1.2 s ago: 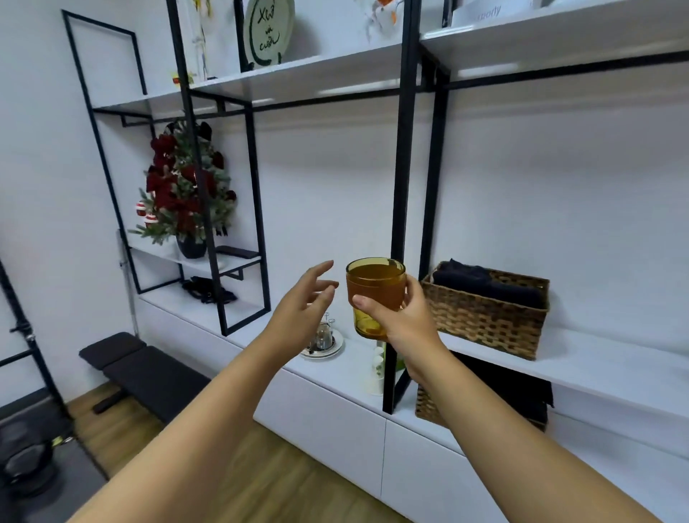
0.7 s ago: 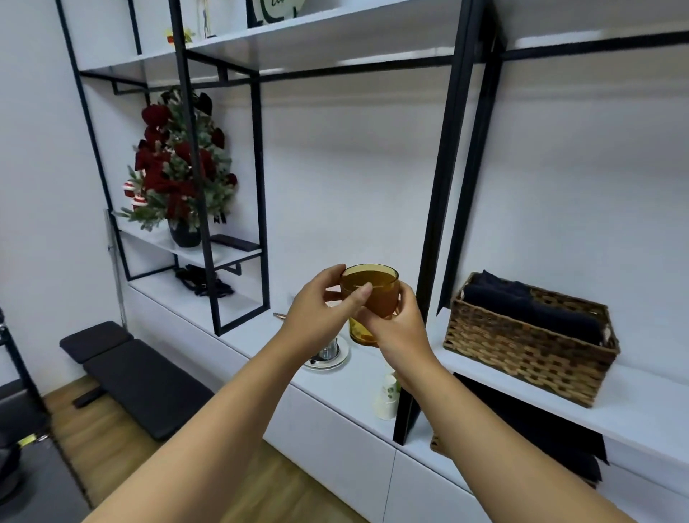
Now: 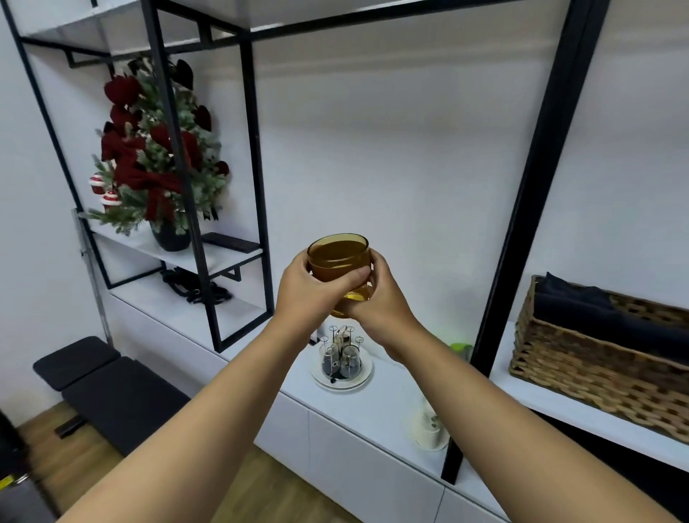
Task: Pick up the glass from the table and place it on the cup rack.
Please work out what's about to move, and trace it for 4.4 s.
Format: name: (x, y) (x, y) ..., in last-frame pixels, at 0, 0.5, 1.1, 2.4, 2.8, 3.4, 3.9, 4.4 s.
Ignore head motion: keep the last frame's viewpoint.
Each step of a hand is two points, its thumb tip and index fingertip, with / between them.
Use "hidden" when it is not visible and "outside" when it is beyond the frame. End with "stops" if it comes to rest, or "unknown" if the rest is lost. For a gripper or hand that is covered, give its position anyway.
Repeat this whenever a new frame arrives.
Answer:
amber glass with brown sleeve: (340, 272) (318, 244) (317, 240) (310, 280) (315, 290) (317, 313) (320, 326) (321, 335)
left hand: (365, 272)/(340, 253) (335, 247)/(318, 233) (332, 250)/(315, 235) (300, 269)/(311, 279) (314, 284)/(311, 276) (320, 316)/(318, 302) (323, 329)/(322, 314) (324, 338)/(323, 323)
right hand: (328, 303)/(348, 253) (310, 267)/(321, 247) (311, 260)/(315, 243) (304, 276)/(319, 271) (311, 296)/(325, 285) (327, 331)/(342, 319) (326, 349)/(342, 343) (320, 357)/(336, 349)

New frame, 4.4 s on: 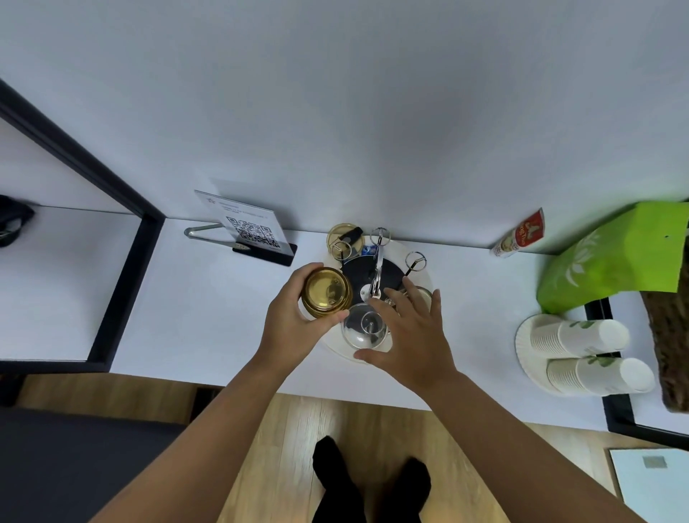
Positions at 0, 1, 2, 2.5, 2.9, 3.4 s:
amber glass with brown sleeve: (326, 292) (333, 301) stops
left hand: (349, 316)/(324, 267) (347, 326)/(333, 279) (345, 334)/(324, 279) (374, 338)/(338, 286) (372, 339)/(338, 287) (349, 365)/(335, 309)
right hand: (356, 352)/(373, 304) (367, 346)/(382, 301) (375, 361)/(388, 299) (386, 352)/(398, 290) (385, 354)/(396, 292) (385, 391)/(410, 314)

